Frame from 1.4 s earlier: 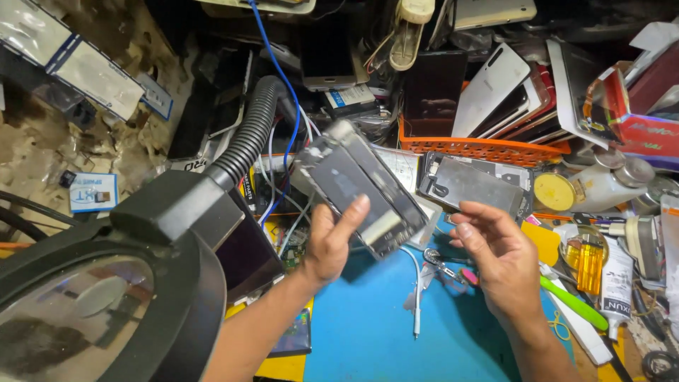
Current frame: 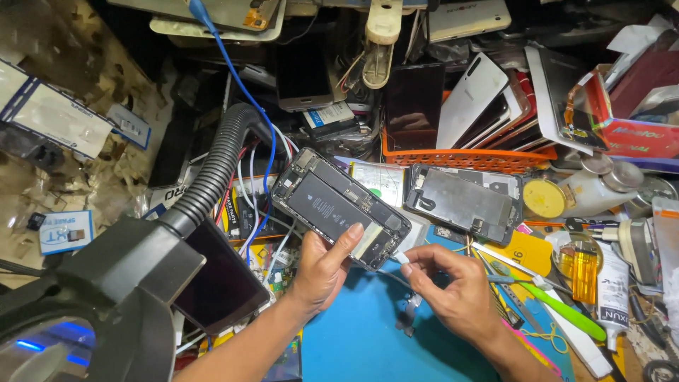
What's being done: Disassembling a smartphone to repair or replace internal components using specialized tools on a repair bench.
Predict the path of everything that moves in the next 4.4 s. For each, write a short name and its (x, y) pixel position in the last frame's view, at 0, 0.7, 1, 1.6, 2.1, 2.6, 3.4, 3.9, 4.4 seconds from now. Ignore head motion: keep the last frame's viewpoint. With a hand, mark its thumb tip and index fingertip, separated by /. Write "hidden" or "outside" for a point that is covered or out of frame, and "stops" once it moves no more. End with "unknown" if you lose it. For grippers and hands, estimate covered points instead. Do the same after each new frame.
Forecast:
opened smartphone with exposed battery: (341, 209) (351, 217) (350, 223) (347, 224) (349, 226) (350, 226) (362, 227) stops
white charging cable: (401, 259) (406, 268) (407, 269) (403, 273) (404, 273) (405, 273) (419, 270) (423, 263) (406, 276)
left hand: (361, 229)/(365, 232) (371, 240)/(378, 232) (379, 255)/(385, 267) (380, 254)/(392, 255) (383, 254)/(394, 251) (383, 256)/(394, 250) (389, 258)/(392, 238) (383, 247)/(390, 224) (378, 245)/(384, 225)
right hand: (404, 270)/(403, 262) (407, 276)/(403, 270) (408, 274)/(407, 273) (405, 279)/(402, 278) (406, 279)/(401, 277) (405, 279)/(404, 280) (420, 273)/(421, 273) (416, 268)/(421, 260) (405, 273)/(409, 275)

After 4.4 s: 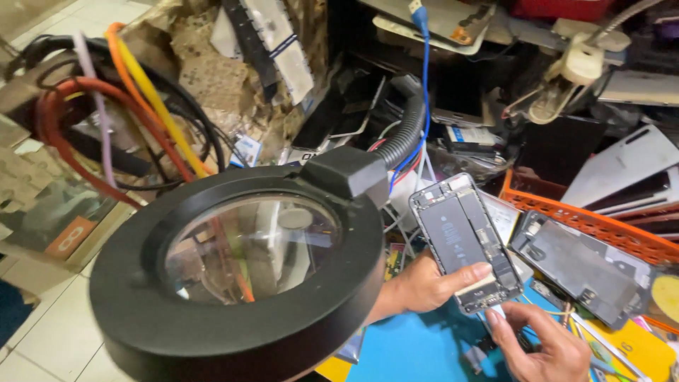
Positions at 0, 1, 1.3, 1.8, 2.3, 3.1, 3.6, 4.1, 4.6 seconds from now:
opened smartphone with exposed battery: (466, 243) (459, 239) (459, 249) (468, 261) (478, 259) (480, 250) (500, 286) (501, 282) (494, 294)
white charging cable: (495, 312) (505, 321) (515, 324) (492, 331) (499, 329) (519, 335) (541, 322) (565, 308) (565, 308)
left hand: (483, 269)/(490, 254) (473, 263)/(444, 283) (467, 257)/(427, 278) (481, 253)/(486, 242) (479, 265)/(491, 255) (479, 265)/(468, 268) (498, 309)/(504, 308) (503, 317)/(510, 304) (493, 304)/(491, 305)
right hand: (494, 309)/(497, 313) (498, 332)/(513, 318) (498, 324)/(504, 323) (474, 332)/(486, 338) (483, 326)/(493, 335) (503, 326)/(512, 334) (538, 320)/(538, 306) (517, 325)/(524, 295) (556, 329)/(553, 315)

